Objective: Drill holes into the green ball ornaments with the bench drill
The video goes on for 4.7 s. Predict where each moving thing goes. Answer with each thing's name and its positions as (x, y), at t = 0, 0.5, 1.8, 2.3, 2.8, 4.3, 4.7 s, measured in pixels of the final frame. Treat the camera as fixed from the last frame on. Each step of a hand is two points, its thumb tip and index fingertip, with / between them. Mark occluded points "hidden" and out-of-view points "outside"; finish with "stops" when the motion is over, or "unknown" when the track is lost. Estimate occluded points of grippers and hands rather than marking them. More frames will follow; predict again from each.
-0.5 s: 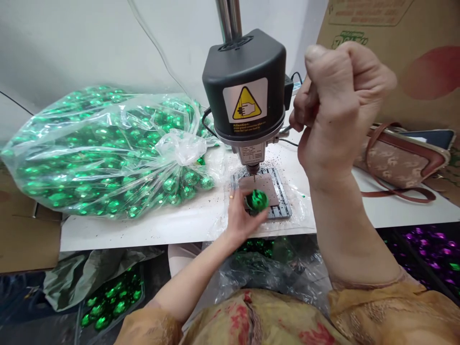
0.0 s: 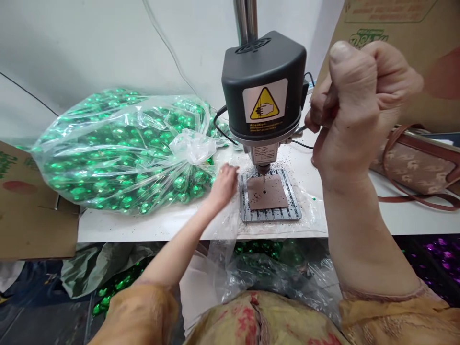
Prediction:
green ball ornament: hidden (222, 157) (266, 187) (267, 187) (267, 187) hidden hidden
bench drill feed lever: (303, 128) (305, 129) (305, 134) (303, 139) (303, 141) (299, 128) (302, 128)
left hand: (238, 177)/(241, 174) (229, 160)/(230, 154) (271, 195)/(263, 179) stops
right hand: (339, 46)/(342, 99) (342, 48)/(343, 103) (345, 85)/(348, 138) (340, 130)/(345, 165) (322, 155)/(337, 178) (344, 40)/(342, 106) (344, 52)/(345, 106)

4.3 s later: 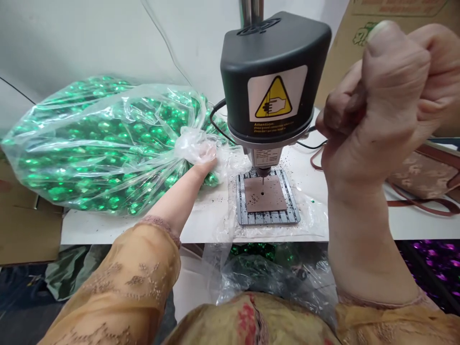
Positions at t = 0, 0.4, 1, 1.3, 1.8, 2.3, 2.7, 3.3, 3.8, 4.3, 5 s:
green ball ornament: hidden hidden (256, 183) (260, 190) (265, 189) (265, 189) (265, 189) (265, 188) (287, 258) hidden hidden
bench drill feed lever: (313, 129) (317, 130) (318, 133) (319, 132) (318, 134) (314, 142) (312, 144) (313, 140) (317, 134) (317, 135) (320, 138)
right hand: (393, 13)/(371, 105) (386, 32)/(375, 105) (388, 42)/(370, 112) (384, 42)/(374, 114) (384, 53)/(364, 125) (368, 131)/(360, 176) (344, 153)/(349, 185) (357, 133)/(356, 174) (387, 51)/(378, 119) (381, 63)/(367, 133) (391, 65)/(365, 138)

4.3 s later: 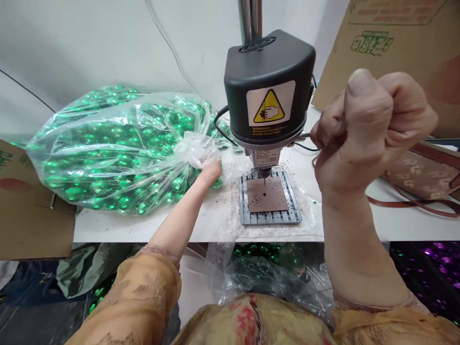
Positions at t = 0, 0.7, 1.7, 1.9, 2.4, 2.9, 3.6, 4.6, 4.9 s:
green ball ornament: hidden (256, 180) (266, 189) (267, 189) (266, 190) (267, 189) (295, 251) hidden hidden
bench drill feed lever: (308, 136) (310, 139) (309, 138) (309, 142) (307, 144) (307, 145) (309, 134) stops
right hand: (355, 76)/(351, 134) (361, 79)/(350, 138) (360, 88)/(355, 145) (355, 111)/(356, 161) (344, 145)/(345, 176) (333, 162)/(339, 183) (347, 44)/(361, 98) (355, 55)/(350, 115) (358, 55)/(351, 115)

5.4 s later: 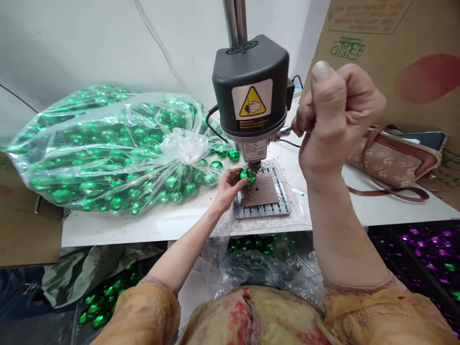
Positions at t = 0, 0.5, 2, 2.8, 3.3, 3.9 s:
green ball ornament: (248, 176) (254, 179) (257, 184) (252, 192) hidden hidden
green ball ornament: hidden (221, 157) (221, 157) (221, 157) (221, 157) (235, 165)
left hand: (248, 178)/(242, 169) (257, 184)/(249, 174) (262, 194)/(254, 177) (261, 198)/(250, 184) (239, 182)/(240, 178) (238, 162)/(226, 160)
right hand: (320, 67)/(323, 114) (324, 69)/(326, 119) (313, 142)/(319, 169) (317, 67)/(325, 115) (322, 62)/(325, 113) (324, 70)/(319, 120)

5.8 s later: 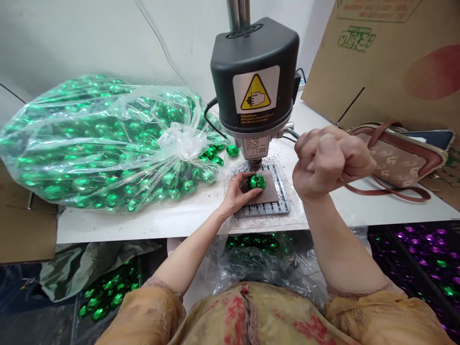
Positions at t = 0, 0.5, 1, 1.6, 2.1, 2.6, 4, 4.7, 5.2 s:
green ball ornament: (257, 182) (258, 184) (286, 249) hidden hidden hidden hidden hidden hidden
green ball ornament: hidden hidden hidden (225, 155) (240, 177) (250, 177) (258, 180) (257, 179) (267, 182)
bench drill feed lever: (293, 135) (295, 139) (295, 124) (294, 124) (295, 127) (297, 126) (294, 134) (297, 137) (300, 130)
left hand: (262, 189)/(254, 174) (262, 189)/(254, 175) (290, 266)/(288, 246) (229, 161)/(231, 152) (239, 171)/(234, 167) (252, 180)/(244, 170) (263, 188)/(254, 175) (252, 181)/(243, 177) unknown
right hand: (324, 139)/(325, 168) (315, 148)/(322, 174) (335, 52)/(334, 108) (339, 55)/(332, 115) (340, 66)/(330, 120) (340, 69)/(332, 123) (322, 139)/(324, 171) (313, 152)/(321, 176) (325, 112)/(322, 155)

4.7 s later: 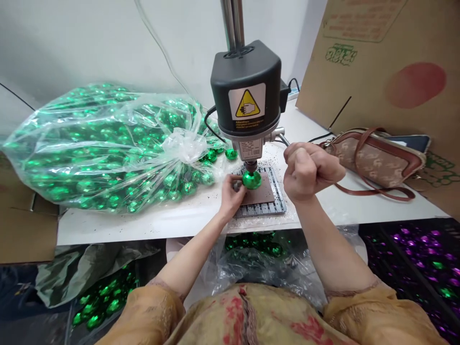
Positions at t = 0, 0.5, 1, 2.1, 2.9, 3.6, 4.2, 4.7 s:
green ball ornament: (252, 179) (259, 179) (259, 179) (259, 179) (259, 179) (278, 229) (261, 225) (260, 227)
bench drill feed lever: (285, 141) (285, 135) (287, 125) (289, 120) (287, 126) (290, 126) (288, 128) (286, 126)
right hand: (297, 153)/(306, 175) (302, 120)/(305, 156) (299, 102)/(301, 144) (303, 53)/(303, 113) (305, 56)/(304, 112) (309, 50)/(307, 109) (307, 55)/(310, 109) (308, 55)/(309, 110)

